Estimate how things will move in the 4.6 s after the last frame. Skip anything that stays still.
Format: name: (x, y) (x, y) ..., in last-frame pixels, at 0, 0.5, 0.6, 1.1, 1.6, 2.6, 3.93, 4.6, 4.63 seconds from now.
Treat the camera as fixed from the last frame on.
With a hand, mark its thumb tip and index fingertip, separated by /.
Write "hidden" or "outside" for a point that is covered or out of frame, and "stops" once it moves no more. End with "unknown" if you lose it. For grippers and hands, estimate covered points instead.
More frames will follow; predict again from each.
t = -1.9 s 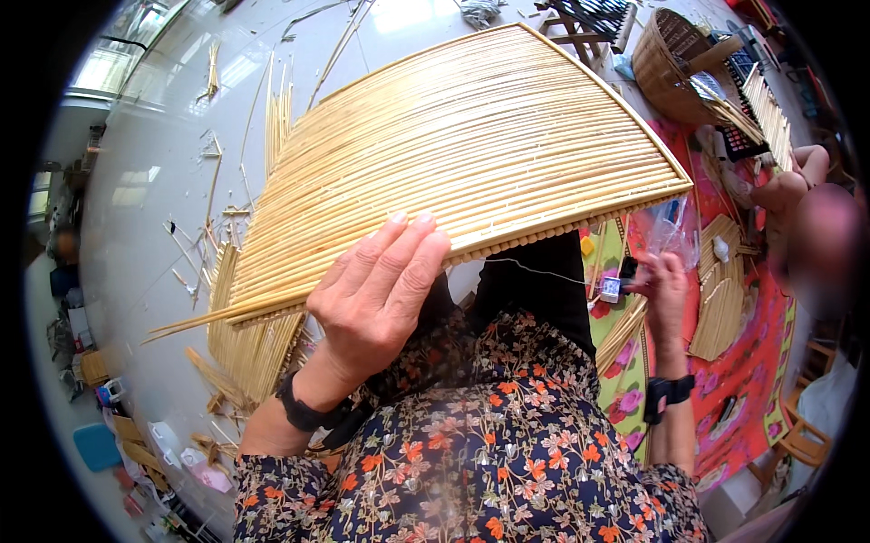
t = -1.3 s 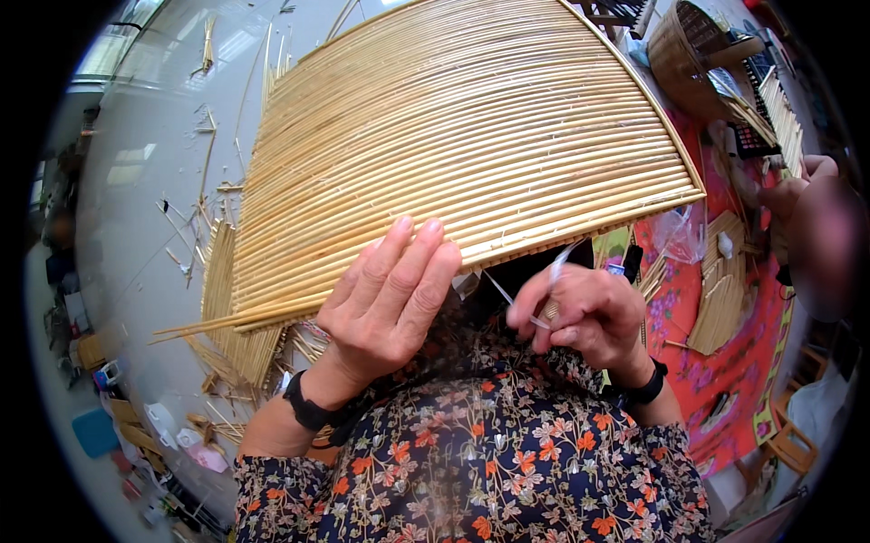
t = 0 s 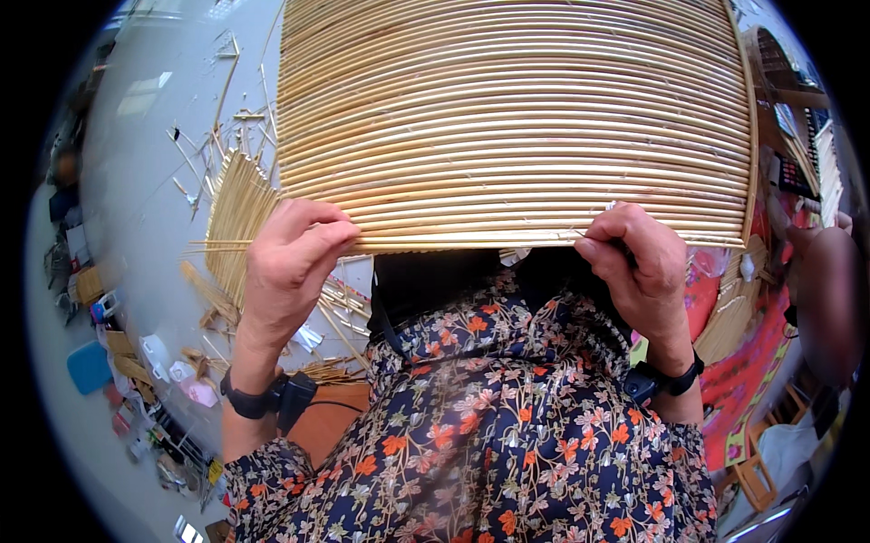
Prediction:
needle with white thread: (579, 233) (577, 232) (574, 232) (582, 235) (583, 236) (608, 219) (573, 240) (562, 238) (561, 238)
left hand: (341, 243)/(352, 227) (349, 238)/(358, 225) (351, 238)/(360, 223) (376, 245)/(379, 231) (373, 238)/(381, 228) (419, 262)/(425, 253) (437, 263)/(444, 249) (466, 254)/(483, 244) (469, 253)/(486, 243)

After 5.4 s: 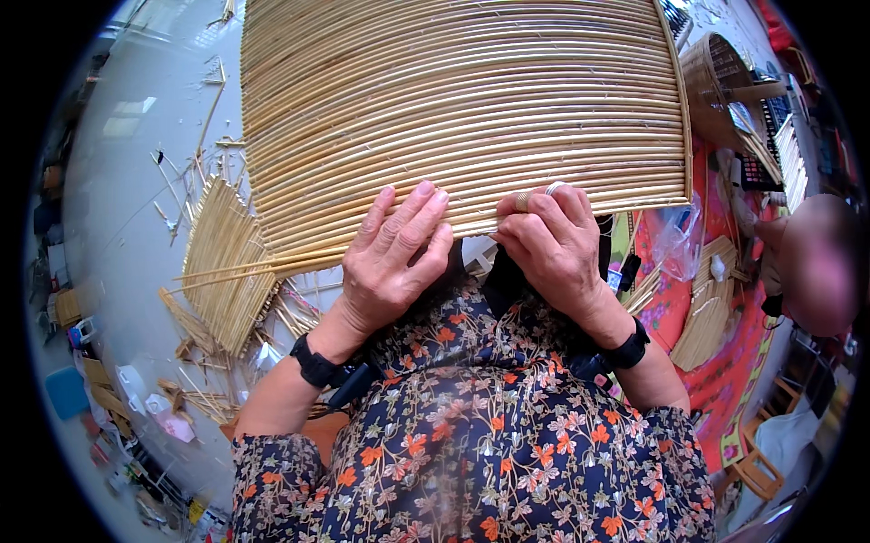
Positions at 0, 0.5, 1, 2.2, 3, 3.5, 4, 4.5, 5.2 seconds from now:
woven reed stalk panel: (459, 95) (463, 91) (462, 89) (481, 100) (476, 103) (476, 100) (486, 110) (492, 114) (495, 112)
needle with white thread: (495, 231) (499, 223) (492, 220) (545, 265) (502, 225) (501, 222) (552, 263) (583, 243) (506, 248)
left hand: (435, 240)/(446, 230) (440, 234)/(453, 220) (440, 236)/(456, 213) (444, 230)/(451, 218) (444, 238)/(457, 221) (449, 237)/(463, 213) (437, 226)/(455, 202) (435, 240)/(454, 211) (433, 237)/(460, 196)
right hand: (502, 230)/(509, 227) (503, 223)/(514, 219) (500, 221)/(511, 218) (555, 273)/(565, 265) (511, 230)/(515, 221) (510, 229)/(513, 222) (568, 268)/(569, 262) (604, 259)/(600, 253) (511, 255)/(500, 253)

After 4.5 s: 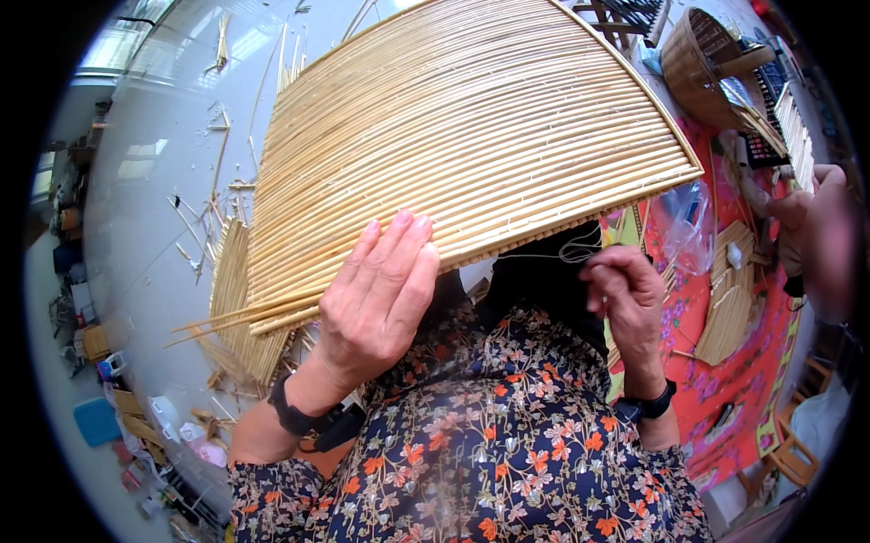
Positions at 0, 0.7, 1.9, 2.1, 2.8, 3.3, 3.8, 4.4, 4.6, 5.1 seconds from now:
woven reed stalk panel: (455, 147) (456, 145) (458, 88) (454, 92) (460, 108) (455, 113) (451, 118) (441, 132) (445, 133) (432, 147)
needle with white thread: (571, 255) (492, 270) (458, 200) (462, 203) (478, 235) hidden hidden hidden (462, 221) (478, 232)
left hand: (419, 270)/(430, 243) (414, 268)/(430, 230) (363, 230)/(386, 166) (367, 234)/(390, 174) (390, 252)/(409, 206) (397, 255)/(415, 219) (407, 263)/(427, 227) (411, 276)/(438, 234) (422, 280)/(447, 235) (439, 278)/(469, 238)
right hand: (594, 268)/(589, 263) (497, 276)/(488, 275) (462, 211)/(457, 204) (466, 212)/(461, 206) (473, 238)/(471, 231) (483, 245)/(479, 242) (481, 240)/(468, 240) (484, 249)/(467, 244) (499, 245)/(469, 231) (507, 230)/(511, 212)

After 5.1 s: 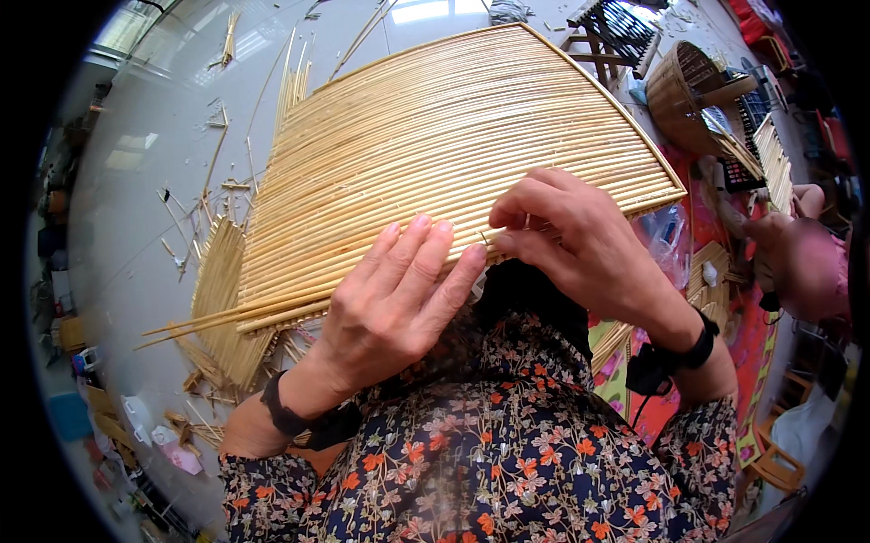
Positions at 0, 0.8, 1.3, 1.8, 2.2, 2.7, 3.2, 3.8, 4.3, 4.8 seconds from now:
woven reed stalk panel: (446, 160) (446, 161) (431, 167) (441, 173) (422, 175) (425, 175) (424, 174) (423, 172) (416, 168) (410, 168)
needle with white thread: (484, 240) (512, 193) (482, 188) (503, 145) (487, 137) (512, 202) (516, 203) (496, 186) (503, 188) (499, 181)
left hand: (443, 283)/(475, 246) (449, 277)/(482, 244) (450, 291)/(483, 258) (451, 288)/(483, 256) (447, 287)/(474, 251) (443, 285)/(458, 253) unknown
right hand: (511, 240)/(515, 224) (491, 2)/(484, 25) (541, 202)/(510, 191) (505, 113)/(515, 102) (527, 130)/(510, 111) (545, 262)/(522, 247) (538, 269)/(533, 249) (510, 266)/(524, 254) (532, 253)/(536, 241) (530, 239)/(544, 227)

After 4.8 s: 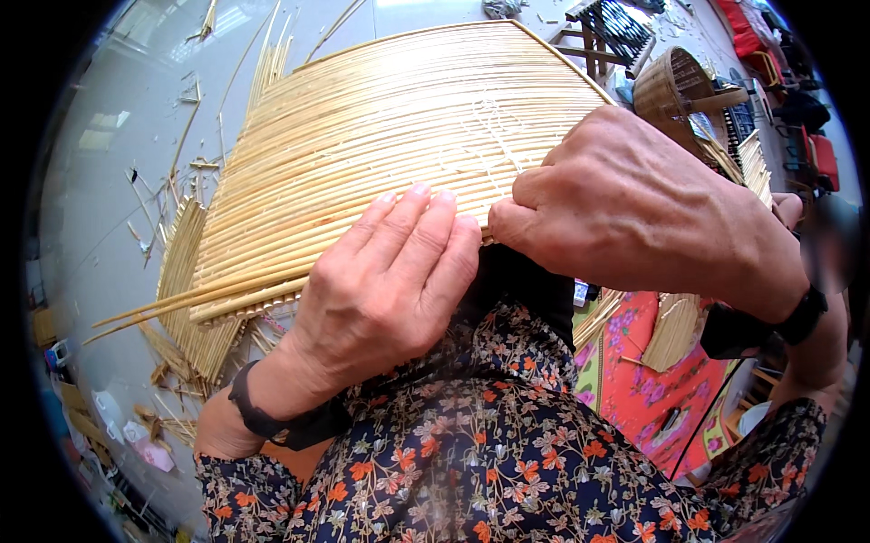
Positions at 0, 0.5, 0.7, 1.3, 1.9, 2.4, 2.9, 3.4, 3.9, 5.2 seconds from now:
woven reed stalk panel: (408, 143) (407, 143) (409, 131) (421, 127) (472, 96) (463, 79) (470, 100) (459, 119) (455, 130) (469, 70)
needle with white thread: (510, 163) (495, 150) (489, 132) (479, 143) (457, 191) (464, 214) (504, 229) (581, 268) (530, 263) (496, 171)
left hand: (439, 259)/(458, 219) (444, 251)/(453, 214) (439, 231)/(446, 196) (415, 225)/(438, 189) (410, 206)/(438, 156) (387, 197)/(408, 137) (413, 219)/(438, 182) (412, 240)/(447, 205) (433, 247)/(450, 209) (349, 164)/(349, 106)
right hand: (540, 228)/(557, 216) (510, 226)/(527, 211) (496, 204)/(507, 192) (538, 219)/(525, 196) (459, 194)/(454, 174) (463, 213)/(464, 209) (550, 192)/(536, 202) (656, 267)/(653, 265) (542, 291)/(542, 280) (515, 183)/(516, 185)

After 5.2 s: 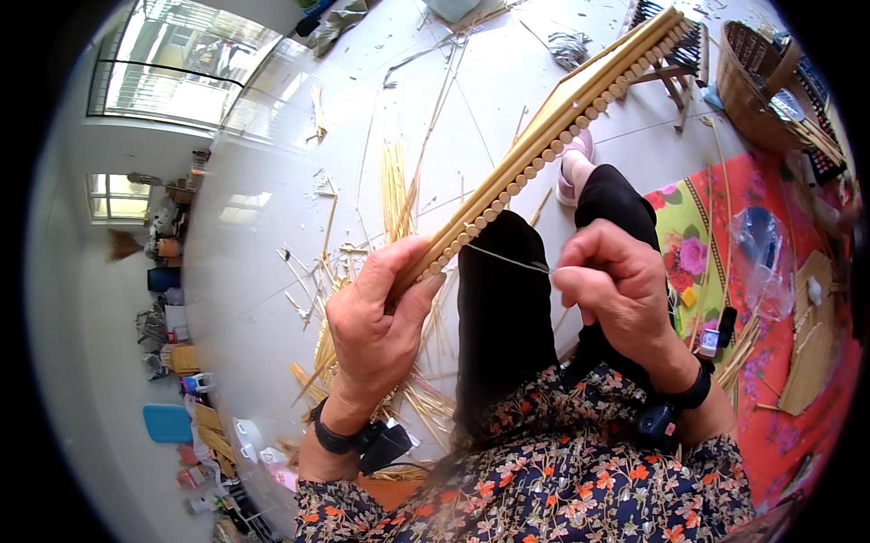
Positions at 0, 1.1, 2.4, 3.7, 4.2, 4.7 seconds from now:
woven reed stalk panel: (506, 183) (493, 176) (512, 212) (512, 196) (504, 194) (505, 198)
needle with white thread: (537, 269) (475, 252) (538, 300) (539, 295) (507, 277) (516, 280)
left hand: (435, 278)/(422, 241) (424, 279)/(408, 242) (473, 318)/(474, 282) (449, 302)/(436, 261) (443, 300)/(430, 259) (452, 313)/(441, 272)
right hand: (553, 276)/(558, 276) (494, 271)/(491, 256) (543, 298)/(533, 297) (550, 311)/(543, 311) (522, 288)/(515, 288) (530, 280)/(519, 285)

